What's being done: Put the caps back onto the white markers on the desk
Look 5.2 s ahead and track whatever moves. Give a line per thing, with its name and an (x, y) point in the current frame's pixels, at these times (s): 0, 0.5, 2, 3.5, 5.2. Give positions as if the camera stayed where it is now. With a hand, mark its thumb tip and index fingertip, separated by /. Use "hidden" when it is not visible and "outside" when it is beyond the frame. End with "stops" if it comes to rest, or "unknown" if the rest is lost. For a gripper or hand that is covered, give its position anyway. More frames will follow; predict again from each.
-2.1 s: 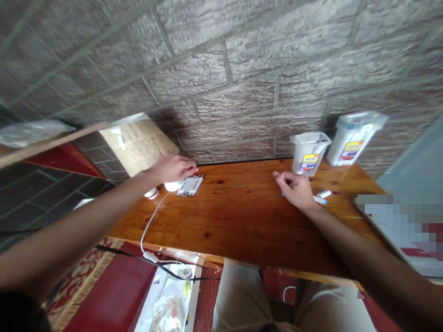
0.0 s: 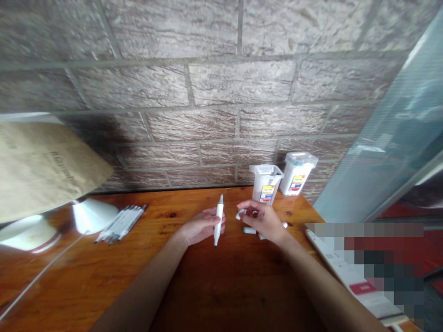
white dual-tip marker: (219, 220) (219, 219) (216, 209) (221, 219) (221, 217)
white marker cap with orange end: hidden hidden hidden (252, 198) (285, 186)
left hand: (221, 221)/(222, 219) (221, 219)/(222, 216) (222, 199)/(221, 207) (224, 205)/(228, 218) (226, 203)/(230, 216)
right hand: (240, 214)/(238, 208) (245, 218)/(244, 216) (249, 226)/(244, 221) (249, 204)/(253, 195) (279, 181)/(282, 191)

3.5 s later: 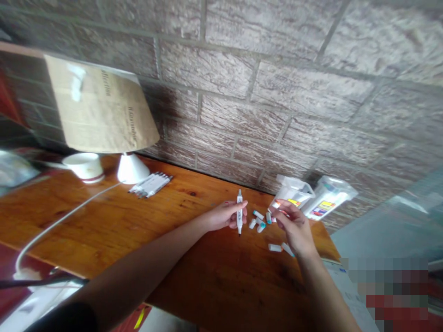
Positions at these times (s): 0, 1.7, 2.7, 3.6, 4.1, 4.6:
white marker cap with orange end: (276, 205) (315, 206) (291, 205) (276, 208) (276, 207) (268, 211)
right hand: (272, 209)/(276, 203) (311, 199)/(309, 209) (285, 202)/(284, 204) (272, 207)/(273, 204) (271, 206)/(271, 204) (265, 209)/(266, 205)

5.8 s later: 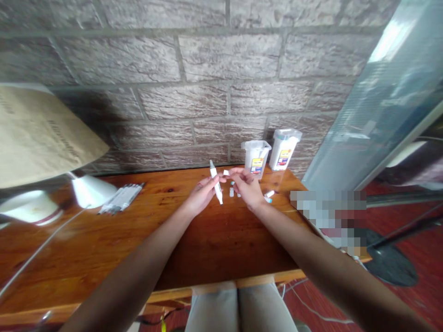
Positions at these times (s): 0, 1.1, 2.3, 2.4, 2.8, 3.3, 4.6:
white dual-tip marker: (216, 182) (233, 175) (253, 165) (251, 160) (255, 167) (245, 172) (249, 168)
white marker cap with orange end: (226, 172) (217, 172) (217, 176) (220, 178) stops
right hand: (230, 171)/(230, 172) (234, 164)/(228, 169) (238, 164)/(237, 159) (236, 166)/(234, 165) (237, 168)/(236, 170) (229, 174)/(228, 177) (234, 170)/(235, 172)

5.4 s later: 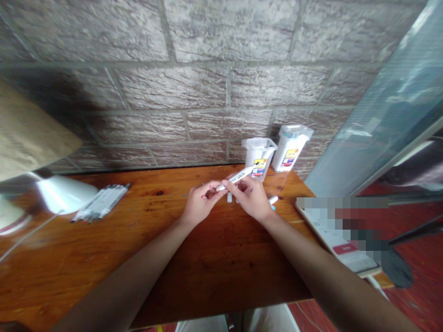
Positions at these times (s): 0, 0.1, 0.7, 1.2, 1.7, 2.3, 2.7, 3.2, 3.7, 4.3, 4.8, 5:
white dual-tip marker: (240, 175) (240, 176) (247, 174) (242, 174) (246, 172) (242, 176) (246, 175) (233, 174) (216, 182) (231, 176) stops
white marker cap with orange end: (220, 187) (220, 188) (223, 184) (224, 189) (227, 187) (225, 187) (224, 189) (230, 200) hidden hidden hidden hidden
left hand: (225, 191)/(225, 188) (225, 192)/(225, 190) (225, 189)/(226, 185) (228, 193)/(224, 192) (227, 192)/(228, 187) (227, 193)/(225, 189) (227, 193)/(224, 191) (212, 178)/(219, 173) (218, 179)/(230, 179) (199, 171)/(219, 181) (201, 173)/(221, 183) (214, 178)/(227, 182)
right hand: (224, 183)/(225, 184) (223, 185)/(223, 185) (224, 181)/(227, 184) (227, 180)/(227, 190) (229, 178)/(231, 189) (236, 170)/(226, 179) (225, 183)/(223, 183) (221, 191)/(227, 198) (216, 191)/(211, 192) (230, 175)/(223, 178) (232, 170)/(232, 186) (228, 176)/(225, 188)

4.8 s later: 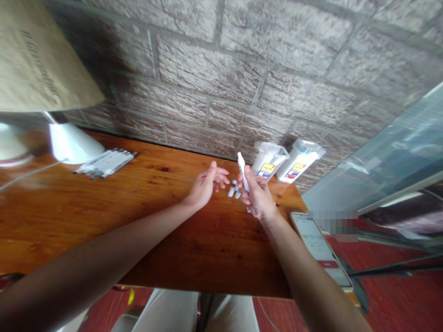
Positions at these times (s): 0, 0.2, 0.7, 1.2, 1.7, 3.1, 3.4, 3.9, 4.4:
white dual-tip marker: (243, 172) (241, 171) (217, 167) (230, 179) (233, 182) (249, 188) (259, 193) (262, 180) (298, 140)
white marker cap with orange end: hidden hidden hidden hidden hidden (236, 207) (241, 208) (245, 193) hidden
white marker cap with orange end: hidden hidden (252, 211) (253, 184) (255, 177) (264, 167) (278, 177) (283, 165) (316, 130)
left hand: (215, 160)/(229, 176) (226, 168)/(235, 176) (223, 165)/(224, 172) (234, 184)/(235, 185) (235, 184)/(236, 186) (241, 202)/(229, 214) (240, 195)/(229, 214) (238, 191)/(235, 209) (238, 192)/(233, 209)
right hand: (246, 166)/(240, 181) (241, 169)/(233, 181) (251, 200)/(246, 194) (254, 185)/(249, 183) (258, 171)/(248, 175) (279, 160)/(261, 181) (286, 162)/(273, 189) (295, 157)/(276, 172) (299, 124)/(300, 134)

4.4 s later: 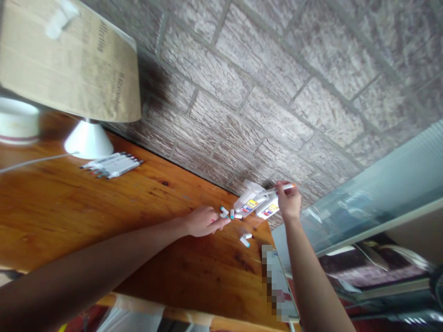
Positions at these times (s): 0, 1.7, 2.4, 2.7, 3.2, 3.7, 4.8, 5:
white dual-tip marker: hidden hidden hidden (205, 195) (215, 216) (214, 214) (206, 201) (207, 201)
left hand: (229, 219)/(220, 233) (132, 167)/(129, 165) (152, 180)/(145, 182) (209, 193)/(206, 194) (217, 214)/(213, 216) (215, 215)/(213, 211) (211, 201)/(206, 198) (212, 201)/(208, 199)
right hand: (279, 179)/(278, 185) (242, 197)/(235, 212) (241, 198)/(233, 211) (241, 198)/(231, 202) (223, 206)/(214, 209) (223, 208)/(213, 204) (228, 219)/(226, 219) (226, 218)/(225, 218)

